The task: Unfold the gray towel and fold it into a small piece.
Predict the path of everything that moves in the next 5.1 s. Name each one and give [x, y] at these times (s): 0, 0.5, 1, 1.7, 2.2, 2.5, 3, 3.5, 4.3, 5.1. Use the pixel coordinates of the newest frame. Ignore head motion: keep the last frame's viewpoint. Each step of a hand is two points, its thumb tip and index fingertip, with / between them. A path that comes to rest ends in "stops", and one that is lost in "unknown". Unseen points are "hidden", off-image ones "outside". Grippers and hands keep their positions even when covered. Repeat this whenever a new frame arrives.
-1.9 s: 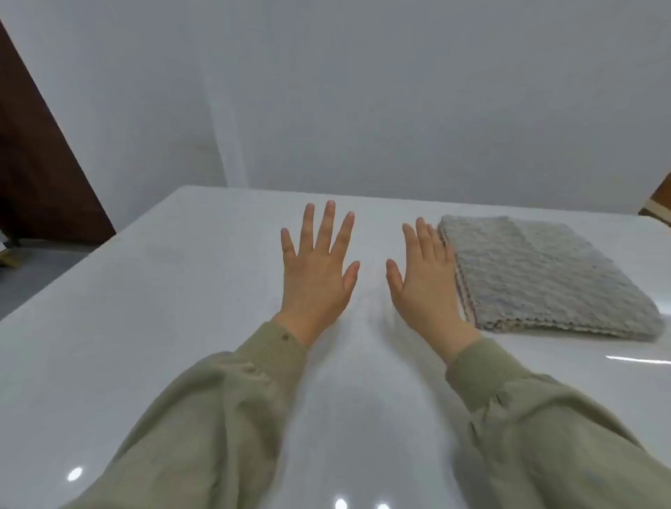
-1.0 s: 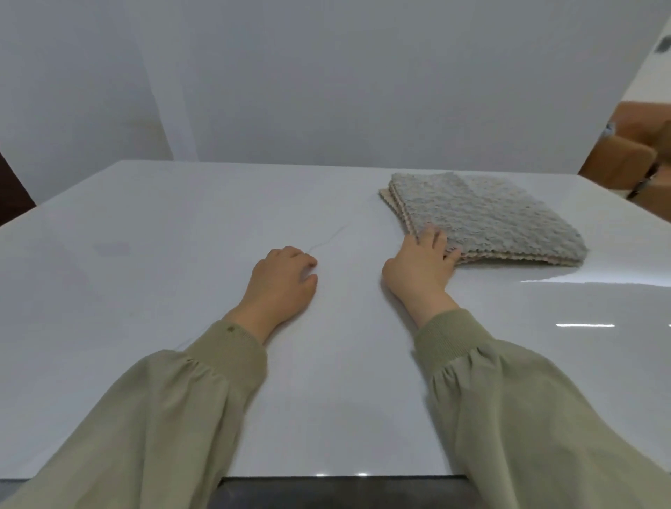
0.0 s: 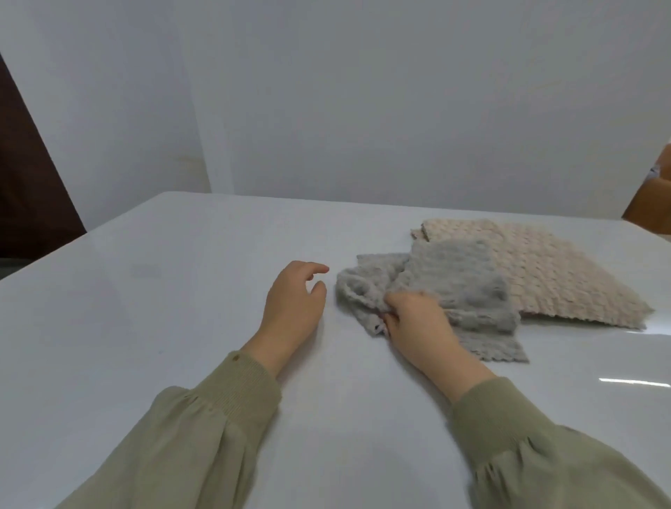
gray towel: [440, 289] [391, 288] [317, 299] [325, 300] [333, 280] [323, 283] [323, 286] [331, 296] [334, 317] [335, 326]
left hand: [316, 277]/[328, 264] [321, 301]/[309, 319] [261, 278]/[254, 275] [321, 331]/[308, 302] [311, 300]/[307, 261] [293, 319]/[292, 307] [269, 317]/[267, 330] [308, 336]/[303, 297] [267, 280]/[266, 267] [256, 261]/[255, 259]
right hand: [387, 306]/[396, 318] [335, 317]/[351, 289] [297, 328]/[311, 284] [333, 311]/[349, 281] [350, 298]/[368, 267] [352, 319]/[368, 302] [389, 307]/[399, 324] [357, 323]/[364, 291] [356, 286]/[375, 299] [385, 263]/[382, 240]

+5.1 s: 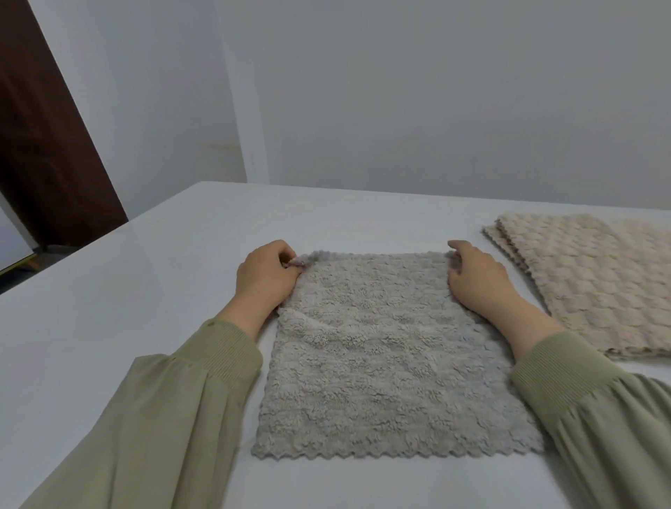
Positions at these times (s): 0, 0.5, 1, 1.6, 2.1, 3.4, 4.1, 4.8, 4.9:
gray towel: [388, 341] [386, 339] [390, 309] [400, 314] [406, 316] [405, 330] [415, 330] [411, 332] [408, 330]
left hand: [299, 263]/[298, 262] [296, 250]/[293, 247] [291, 231]/[302, 220] [281, 282]/[295, 271] [351, 311]/[357, 298] [375, 351]/[354, 361] [376, 359]/[379, 363] [374, 372]/[381, 376] [375, 372]/[382, 376]
right hand: [456, 269]/[450, 241] [441, 260]/[449, 264] [479, 226]/[466, 220] [513, 281]/[507, 254] [486, 328]/[477, 313] [507, 335]/[520, 359] [533, 352]/[569, 384] [529, 315]/[547, 327] [501, 337]/[521, 348]

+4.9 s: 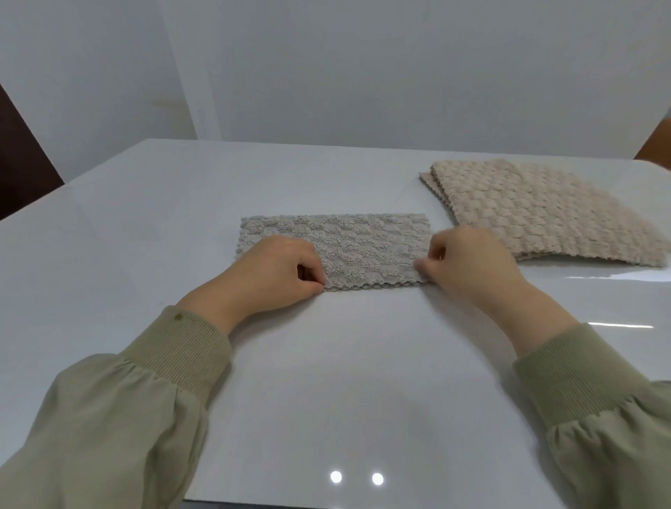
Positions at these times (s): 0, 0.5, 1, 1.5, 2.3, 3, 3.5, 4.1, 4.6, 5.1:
gray towel: [346, 251] [330, 252] [331, 253] [339, 255] [345, 253] [349, 250] [343, 252] [336, 250] [339, 246] [378, 319]
left hand: [320, 285]/[326, 287] [286, 291]/[290, 280] [283, 212]/[289, 217] [311, 242]/[300, 216] [337, 251]/[323, 219] [337, 251]/[323, 219] [333, 234]/[323, 184] [336, 230]/[333, 234] [320, 241]/[310, 225] [336, 250]/[328, 268]
right hand: [419, 251]/[433, 258] [331, 247]/[339, 225] [336, 235]/[342, 217] [366, 229]/[371, 212] [415, 223]/[408, 206] [412, 206]/[411, 196] [399, 234]/[376, 219] [354, 243]/[373, 221] [380, 244]/[381, 231] [399, 227]/[406, 219]

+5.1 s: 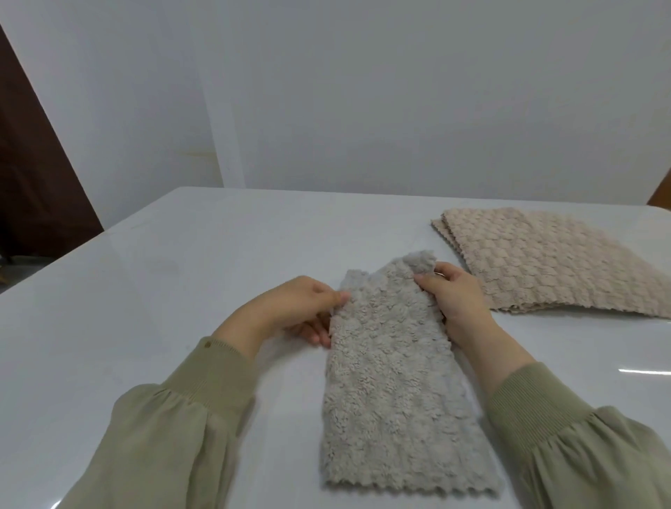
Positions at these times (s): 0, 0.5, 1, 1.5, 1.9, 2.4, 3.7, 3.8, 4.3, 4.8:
gray towel: [393, 367] [389, 364] [394, 355] [393, 354] [392, 355] [391, 354] [385, 305] [387, 307] [388, 310] [365, 317]
left hand: [352, 298]/[344, 315] [354, 274]/[354, 274] [355, 262]/[360, 265] [347, 275]/[333, 238] [357, 259]/[356, 251] [338, 246]/[346, 253] [350, 310]/[332, 261] [356, 321]/[347, 266] [357, 341]/[340, 276] [357, 343]/[354, 294]
right hand: [412, 276]/[418, 268] [405, 275]/[399, 256] [410, 270]/[404, 254] [412, 271]/[415, 254] [413, 272]/[418, 254] [416, 250]/[417, 255] [432, 302]/[429, 284] [433, 310]/[430, 296] [433, 325]/[439, 316] [368, 281]/[366, 259]

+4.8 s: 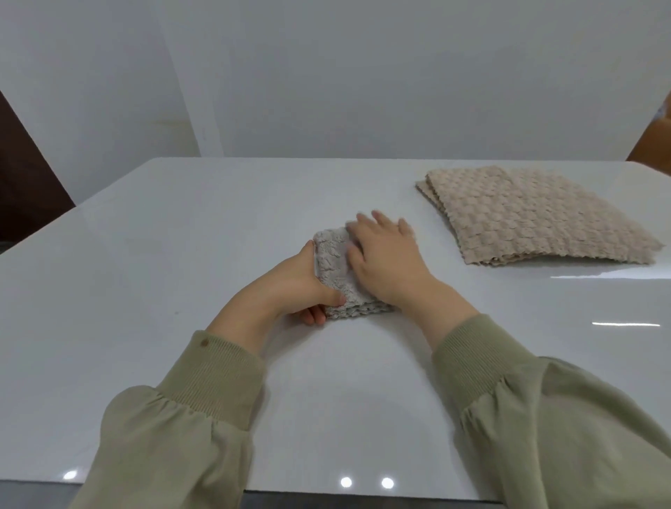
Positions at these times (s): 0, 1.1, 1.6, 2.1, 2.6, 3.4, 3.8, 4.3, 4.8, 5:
gray towel: [351, 275] [357, 277] [366, 276] [368, 273] [374, 270] [360, 246] [264, 236] [153, 219] [144, 222] [144, 222]
left hand: [344, 299]/[340, 254] [317, 239]/[318, 229] [354, 263]/[348, 237] [322, 234]/[309, 232] [337, 234]/[327, 231] [326, 240]/[299, 204] [205, 242]/[179, 209] [40, 229]/[42, 214] [101, 228]/[101, 214] [112, 235]/[102, 216]
right hand: [353, 240]/[350, 219] [342, 255]/[344, 231] [371, 252]/[368, 232] [402, 232]/[404, 219] [387, 253]/[401, 217] [385, 235]/[392, 233] [282, 228]/[286, 223] [153, 203]/[160, 197] [140, 224]/[149, 206] [128, 243]/[140, 221]

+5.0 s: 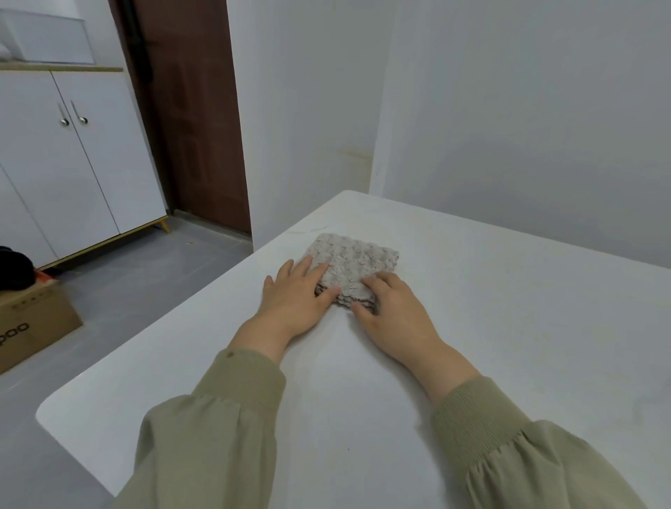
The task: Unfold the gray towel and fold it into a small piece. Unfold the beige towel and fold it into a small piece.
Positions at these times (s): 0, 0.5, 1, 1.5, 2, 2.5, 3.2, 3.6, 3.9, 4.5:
gray towel: [351, 268] [332, 258] [317, 254] stops
beige towel: outside outside outside outside outside outside outside outside [667, 432] [596, 419]
left hand: [335, 283]/[325, 256] [313, 263]/[305, 243] [379, 283]/[374, 252] [601, 381]/[586, 337] outside outside outside/[656, 408] [585, 375]/[591, 363] [605, 361]/[607, 377] [539, 358]/[552, 363]
right hand: [354, 300]/[363, 274] [338, 296]/[339, 269] [404, 303]/[414, 275] [655, 413]/[661, 374] outside outside outside outside outside [660, 496]/[647, 419]

